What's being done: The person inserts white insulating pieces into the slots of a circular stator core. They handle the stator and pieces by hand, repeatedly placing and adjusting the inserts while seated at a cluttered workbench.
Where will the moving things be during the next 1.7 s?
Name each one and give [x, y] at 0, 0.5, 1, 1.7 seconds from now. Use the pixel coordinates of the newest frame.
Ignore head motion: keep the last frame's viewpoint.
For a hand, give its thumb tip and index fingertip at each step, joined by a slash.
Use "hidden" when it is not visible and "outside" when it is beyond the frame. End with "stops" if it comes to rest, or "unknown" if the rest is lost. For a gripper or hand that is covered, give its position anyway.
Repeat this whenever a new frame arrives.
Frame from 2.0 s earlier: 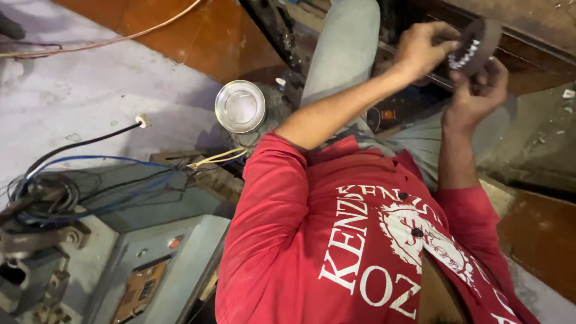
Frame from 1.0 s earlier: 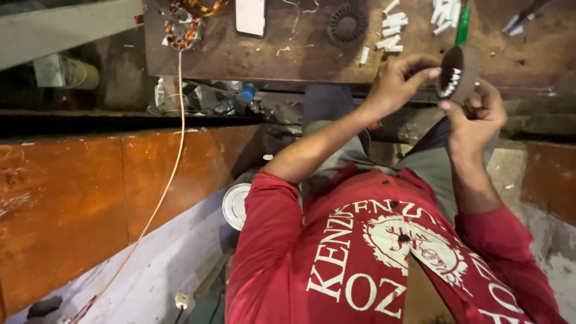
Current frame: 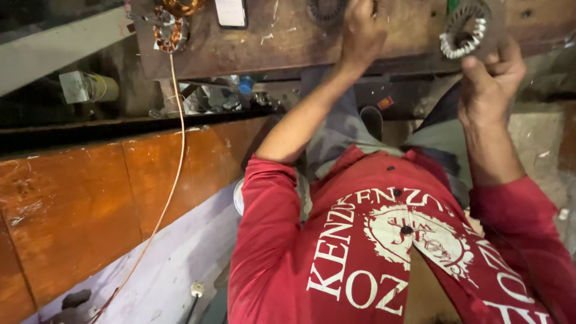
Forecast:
round stator core with white slot inserts: [468, 30] [412, 34] [416, 49] [416, 52]
left hand: [388, 2]/[381, 5] [401, 17]/[416, 14] [418, 27]/[428, 27] [420, 33]/[425, 40]
right hand: [463, 60]/[486, 34] [458, 55]/[463, 38] [429, 70]/[433, 59] [427, 70]/[436, 64]

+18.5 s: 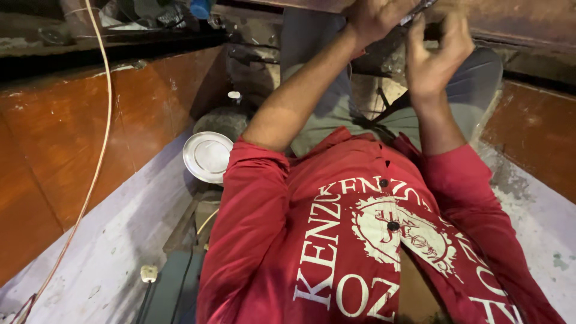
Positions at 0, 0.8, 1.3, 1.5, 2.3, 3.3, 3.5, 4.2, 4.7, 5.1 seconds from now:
round stator core with white slot inserts: [414, 8] [416, 1] [416, 5] [416, 6] outside [401, 2] [400, 5] [402, 2] stops
right hand: [422, 16]/[430, 16] [413, 24]/[416, 20] [415, 24]/[422, 21] [414, 22]/[422, 23] [415, 24]/[425, 14] [409, 24]/[418, 17] [413, 26]/[420, 16] [413, 21]/[421, 12] [411, 27]/[421, 17] [409, 26]/[418, 18]

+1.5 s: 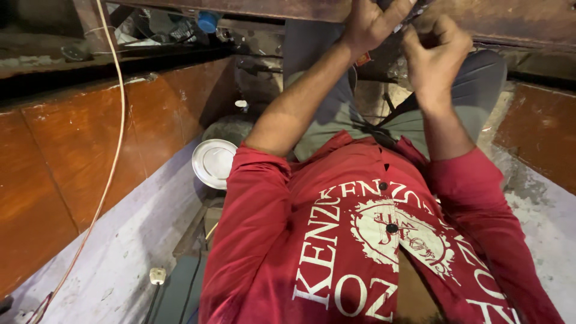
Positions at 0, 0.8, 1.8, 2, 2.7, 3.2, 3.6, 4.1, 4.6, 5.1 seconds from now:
round stator core with white slot inserts: [409, 11] [402, 4] [394, 8] [394, 10] [395, 8] [395, 6] [397, 8] [395, 8] [397, 13] [405, 19]
left hand: outside/[397, 11] outside outside outside/[399, 1] [401, 1]/outside outside [395, 2]/outside [391, 5]/outside [390, 10]/outside [403, 21]/outside
right hand: [409, 26]/[416, 27] [409, 28]/[418, 19] [403, 28]/[411, 22] [407, 30]/[413, 20] [406, 26]/[414, 17] [405, 32]/[414, 22] [403, 31]/[412, 23] [408, 31]/[416, 29] [406, 41]/[424, 38] [409, 41]/[425, 38]

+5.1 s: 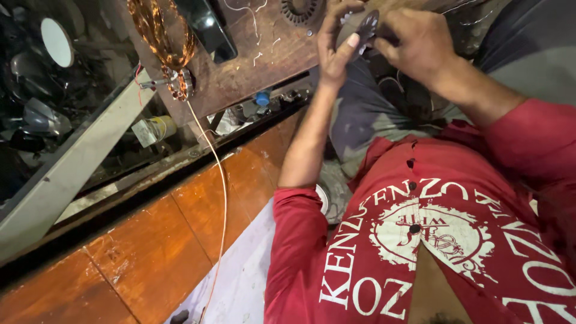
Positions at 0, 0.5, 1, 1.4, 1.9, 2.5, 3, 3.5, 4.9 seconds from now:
left hand: [353, 36]/[354, 7] [342, 20]/[339, 3] [341, 26]/[336, 6] [341, 26]/[337, 6] [345, 27]/[340, 8] [342, 24]/[339, 6] [346, 29]/[341, 10] [351, 28]/[342, 8] [346, 27]/[340, 10]
right hand: [376, 41]/[388, 32] [385, 56]/[375, 36] [373, 47]/[374, 37] [368, 45]/[371, 35] [371, 41]/[376, 34] [368, 61]/[369, 38] [372, 44]/[375, 38] stops

